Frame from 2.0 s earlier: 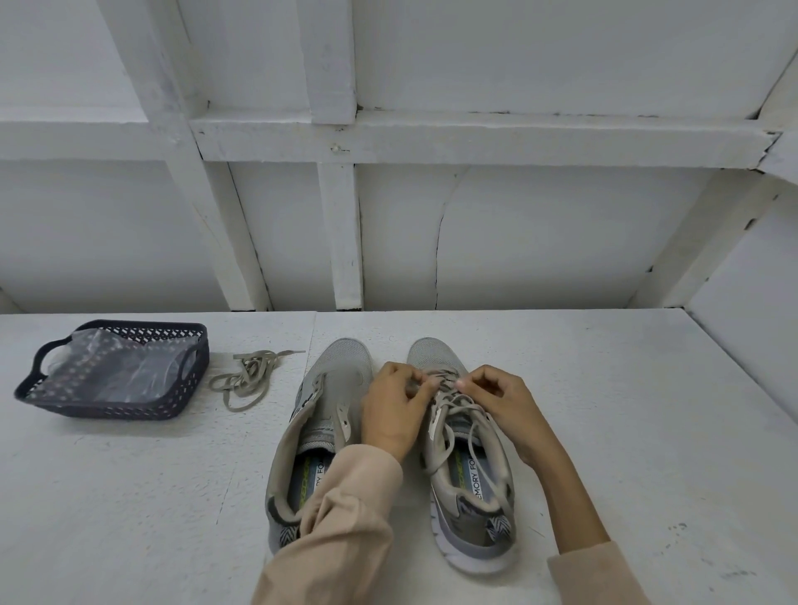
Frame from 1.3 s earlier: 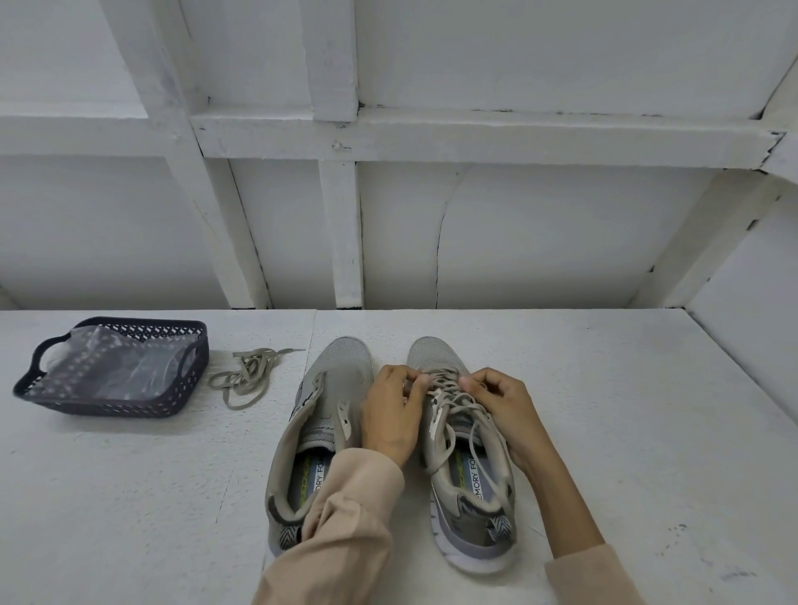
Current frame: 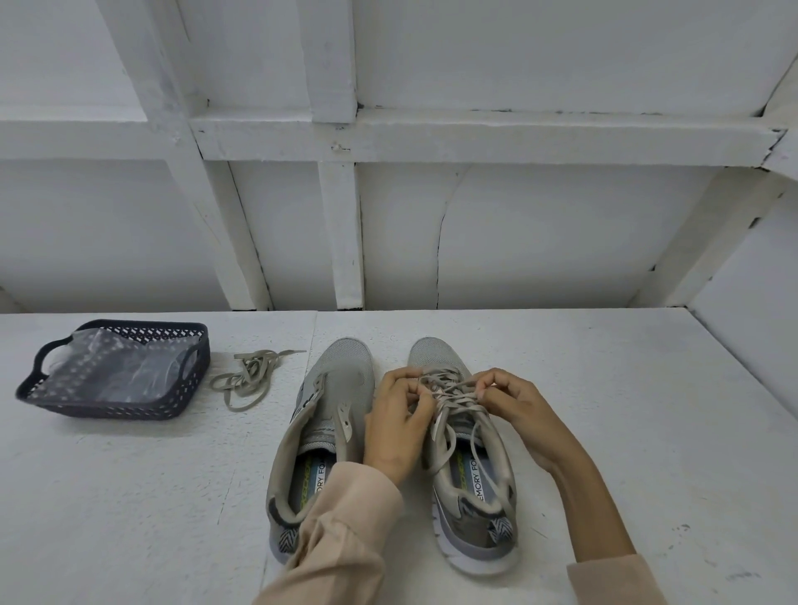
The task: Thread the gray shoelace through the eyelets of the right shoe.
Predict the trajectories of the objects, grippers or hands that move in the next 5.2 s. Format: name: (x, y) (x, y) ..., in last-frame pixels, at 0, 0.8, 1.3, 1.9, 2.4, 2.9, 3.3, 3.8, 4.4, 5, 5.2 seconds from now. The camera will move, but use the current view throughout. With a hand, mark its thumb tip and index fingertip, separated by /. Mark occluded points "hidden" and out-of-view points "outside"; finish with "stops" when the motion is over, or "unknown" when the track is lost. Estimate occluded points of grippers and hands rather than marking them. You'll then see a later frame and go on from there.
left hand: (430, 390)/(434, 401) (420, 384)/(422, 390) (412, 380)/(416, 382) (442, 379)/(436, 387) (425, 383)/(422, 391) (445, 392)/(442, 399) (427, 388)/(431, 402) (430, 386)/(432, 399) (442, 388)/(437, 397) (447, 387)/(443, 389) (428, 389)/(430, 396)
right hand: (477, 395)/(476, 401) (478, 383)/(471, 396) (483, 380)/(474, 388) (463, 383)/(463, 391) (469, 384)/(468, 389) (459, 396)/(466, 400) (480, 394)/(471, 401) (473, 390)/(470, 397) (462, 388)/(465, 395) (460, 389)/(463, 393) (468, 389)/(468, 397)

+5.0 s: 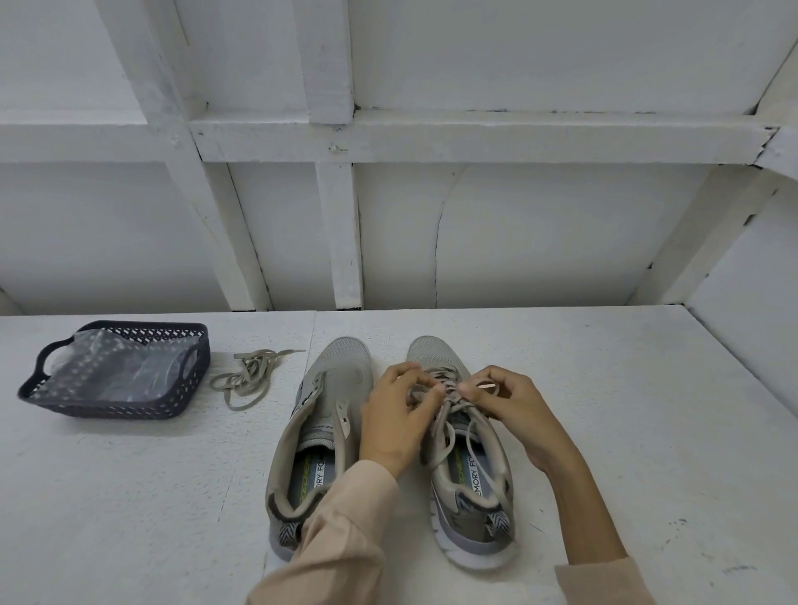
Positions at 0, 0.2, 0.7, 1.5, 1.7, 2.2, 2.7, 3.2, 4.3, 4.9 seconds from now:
gray shoelace: (453, 400) (450, 399) (449, 399) (449, 398) (453, 398) (449, 398) (450, 398) (448, 402) (436, 399) (438, 402)
left hand: (444, 384)/(441, 386) (426, 387)/(428, 393) (415, 381)/(417, 389) (416, 385)/(421, 402) (450, 383)/(440, 393) (419, 374)/(422, 376) (421, 381)/(424, 394) (411, 383)/(416, 391) (451, 442)/(448, 448) (450, 438)/(448, 453)
right hand: (457, 386)/(461, 390) (465, 385)/(465, 394) (475, 384)/(471, 389) (487, 390)/(479, 392) (466, 401)/(469, 394) (481, 380)/(478, 389) (477, 384)/(467, 391) (477, 388)/(475, 391) (454, 447)/(459, 443) (453, 452)/(457, 448)

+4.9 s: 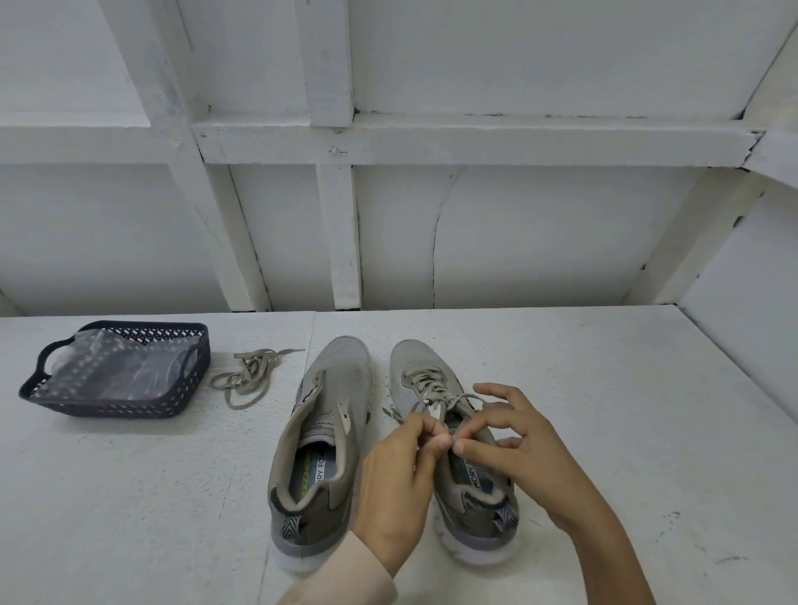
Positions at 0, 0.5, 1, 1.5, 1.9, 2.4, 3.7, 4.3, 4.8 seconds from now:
gray shoelace: (438, 397) (440, 399) (439, 400) (442, 398) (454, 398) (450, 374) (453, 334) (441, 354) (442, 364)
left hand: (449, 432)/(448, 446) (472, 460)/(475, 473) (473, 492)/(469, 498) (468, 504)/(466, 505) (451, 405)/(444, 409) (460, 335)/(462, 318) (467, 341)/(462, 335) (445, 335)/(430, 325) (447, 327)/(438, 315)
right hand: (452, 446)/(456, 441) (460, 473)/(466, 464) (482, 500)/(486, 492) (505, 496)/(504, 491) (478, 405)/(485, 414) (456, 310)/(448, 311) (472, 257)/(473, 243) (496, 301)/(499, 294) (446, 348)/(455, 331)

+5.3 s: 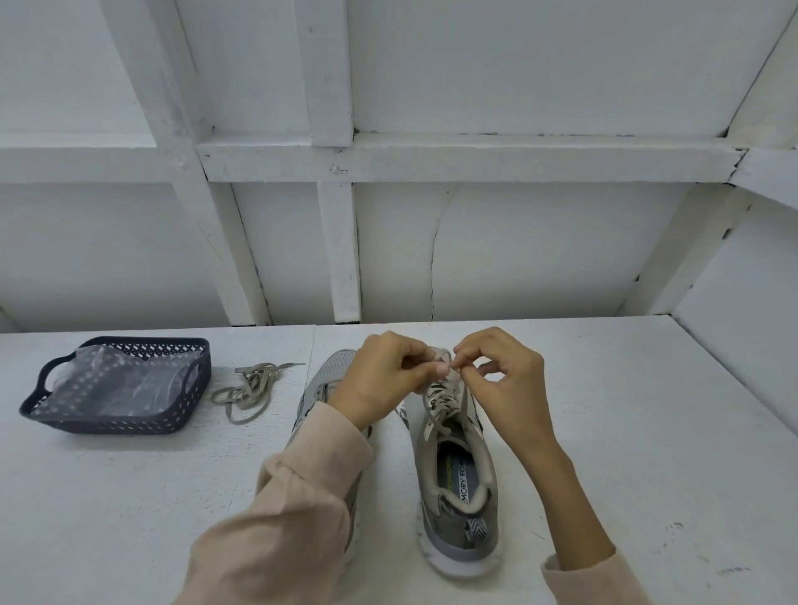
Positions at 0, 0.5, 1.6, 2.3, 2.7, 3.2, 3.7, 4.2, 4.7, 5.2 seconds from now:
gray shoelace: (443, 392) (444, 392) (440, 421) (450, 427) (450, 410) (444, 400) (449, 400) (453, 407) (457, 414) (450, 422)
left hand: (446, 366)/(444, 372) (438, 342)/(446, 360) (393, 386)/(372, 365) (416, 429)/(407, 432) (412, 371)/(427, 391) (440, 385)/(449, 375) (452, 395)/(446, 385) (442, 406)/(448, 411) (449, 406)/(454, 403) (405, 421)/(408, 419)
right hand: (462, 363)/(454, 365) (445, 375)/(446, 344) (535, 429)/(505, 391) (496, 443)/(496, 445) (498, 415)/(489, 420) (453, 398)/(444, 380) (452, 410)/(454, 373) (453, 411)/(450, 416) (462, 410)/(456, 414) (494, 421)/(495, 423)

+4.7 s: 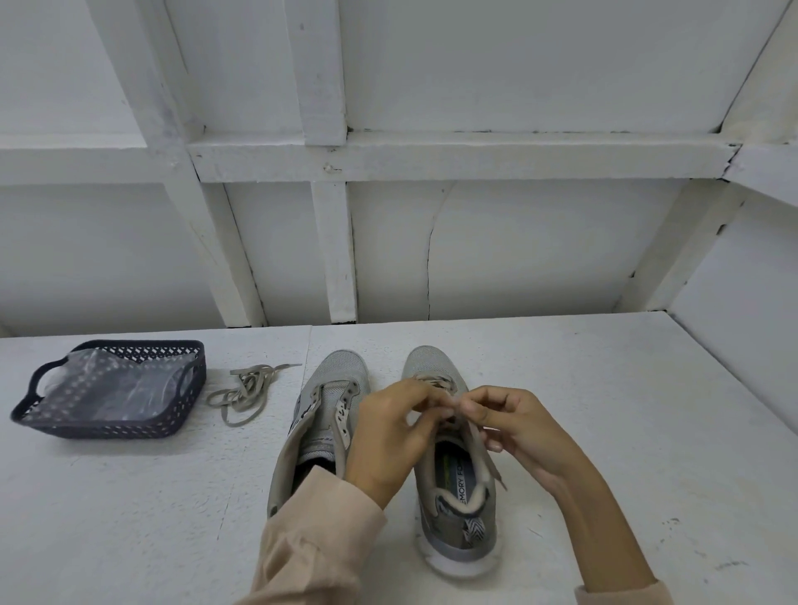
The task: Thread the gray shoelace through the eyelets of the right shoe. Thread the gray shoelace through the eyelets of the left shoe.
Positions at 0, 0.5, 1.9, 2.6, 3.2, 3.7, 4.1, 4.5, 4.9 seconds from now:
gray shoelace: (454, 415) (448, 422) (400, 420) stops
gray shoelace: (247, 392) (247, 392) (241, 358) (280, 323) (232, 383) (312, 335) (285, 336) (307, 340) (311, 341)
left hand: (447, 406)/(451, 402) (402, 422)/(405, 419) (239, 339)/(240, 350) (171, 324)/(170, 322) (346, 369)/(344, 368) (320, 339)/(311, 354) (337, 361)/(333, 367) (336, 371)/(336, 374) (346, 387)/(349, 381)
right hand: (460, 410)/(454, 414) (492, 420)/(493, 422) (278, 317)/(269, 331) (540, 282)/(515, 279) (385, 312)/(373, 321) (333, 349)/(330, 365) (327, 361)/(322, 358) (371, 373)/(355, 363) (385, 375)/(368, 364)

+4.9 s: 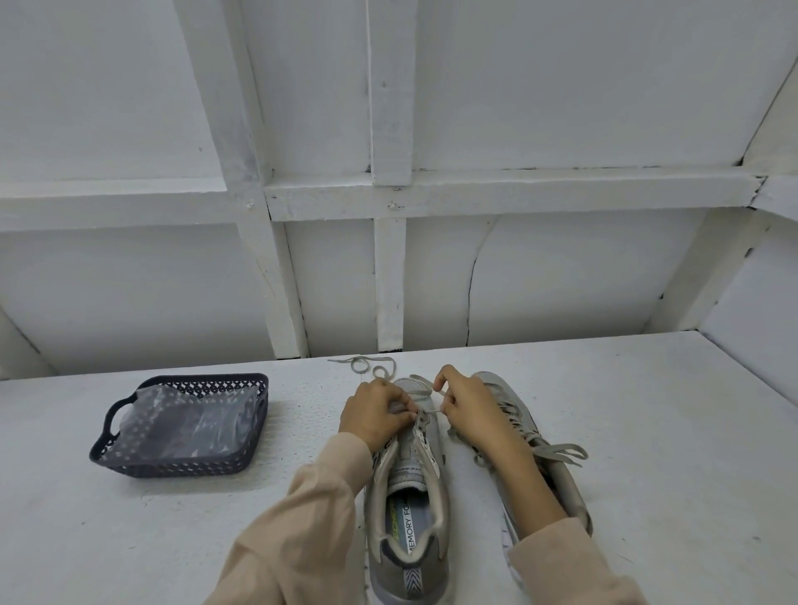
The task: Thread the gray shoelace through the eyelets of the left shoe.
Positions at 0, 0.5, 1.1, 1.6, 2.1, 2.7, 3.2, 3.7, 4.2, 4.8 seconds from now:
left hand: (413, 415)/(416, 409) (416, 418)/(413, 413) (414, 420)/(415, 412) (417, 419)/(416, 412) (412, 409)/(406, 401) (403, 412)/(393, 416) (378, 381)/(378, 388) (336, 367)/(344, 349) (334, 369)/(356, 362) (368, 404)/(371, 412)
right hand: (453, 402)/(436, 391) (446, 407)/(432, 413) (439, 406)/(431, 413) (436, 409)/(425, 414) (406, 411)/(421, 408) (411, 413)/(412, 402) (396, 407)/(397, 409) (399, 406)/(401, 412) (402, 406)/(405, 413) (396, 415)/(396, 413)

